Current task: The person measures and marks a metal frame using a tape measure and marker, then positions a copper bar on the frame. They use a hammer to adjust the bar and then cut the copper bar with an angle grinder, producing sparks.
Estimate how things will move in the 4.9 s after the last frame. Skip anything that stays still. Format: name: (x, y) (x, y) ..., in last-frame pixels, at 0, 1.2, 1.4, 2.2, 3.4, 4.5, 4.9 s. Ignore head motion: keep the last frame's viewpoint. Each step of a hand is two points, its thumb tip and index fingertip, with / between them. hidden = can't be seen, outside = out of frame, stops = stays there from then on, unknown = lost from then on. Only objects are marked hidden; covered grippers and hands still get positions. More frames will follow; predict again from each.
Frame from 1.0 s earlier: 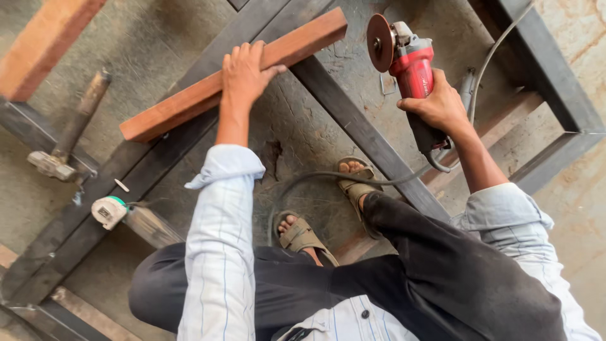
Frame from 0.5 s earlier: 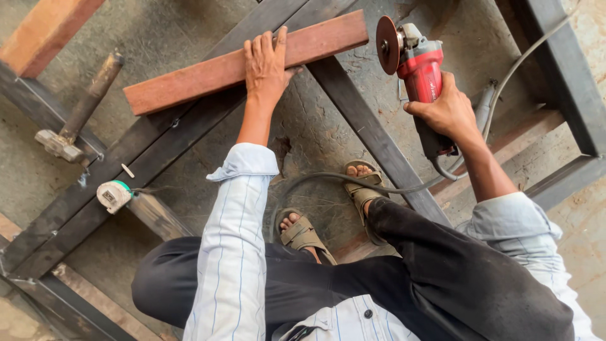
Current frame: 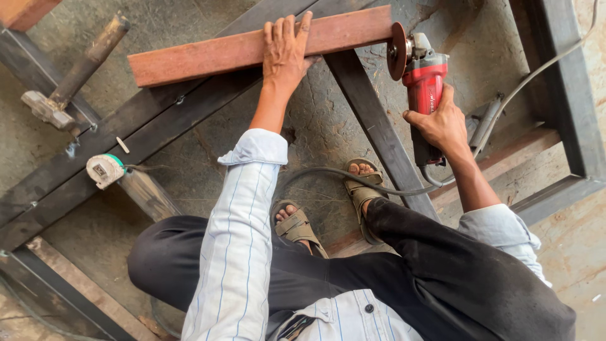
copper-colored rectangular bar: (260, 47) (263, 46) (284, 63) (283, 64) (287, 67) (275, 56) (276, 51)
red angle grinder: (424, 93) (425, 101) (440, 111) (459, 105) (477, 98) (464, 125) (450, 105)
left hand: (315, 61)/(306, 8) (301, 53)/(309, 8) (321, 68)/(329, 35) (335, 67)/(331, 47) (338, 59)/(340, 47) (343, 67)/(332, 29) (337, 68)/(334, 18)
right hand: (406, 115)/(443, 85) (408, 120)/(442, 98) (421, 128)/(456, 106) (438, 127)/(482, 98) (457, 120)/(503, 98) (445, 145)/(478, 126) (430, 126)/(469, 104)

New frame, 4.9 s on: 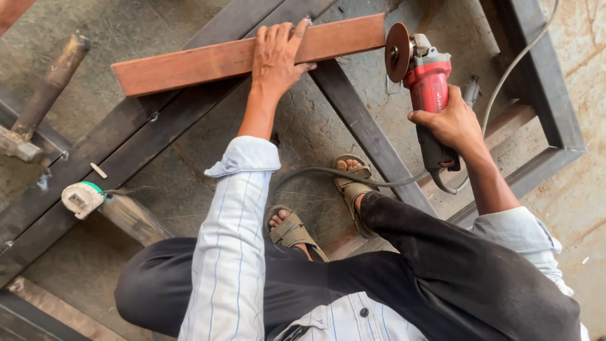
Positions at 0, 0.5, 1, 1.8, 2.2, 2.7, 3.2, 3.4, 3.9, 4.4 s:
copper-colored rectangular bar: (249, 56) (251, 56) (249, 54) (241, 34) (245, 38) stops
red angle grinder: (429, 95) (431, 72) (422, 102) (429, 100) (421, 81) (428, 58) (424, 59) (434, 41) (467, 52) (490, 39)
left hand: (313, 68)/(304, 18) (315, 67)/(306, 18) (310, 69)/(302, 17) (293, 45)/outside (298, 50)/outside (304, 48)/outside (304, 45)/outside (334, 54)/(318, 3) (447, 134)/(462, 113) (458, 124)/(468, 90)
right hand: (412, 117)/(447, 92) (414, 95)/(452, 62) (407, 123)/(438, 98) (413, 121)/(444, 92) (404, 103)/(438, 75) (411, 83)/(449, 49) (406, 82)/(442, 60) (418, 59)/(433, 48) (452, 65)/(454, 65) (478, 56)/(469, 56)

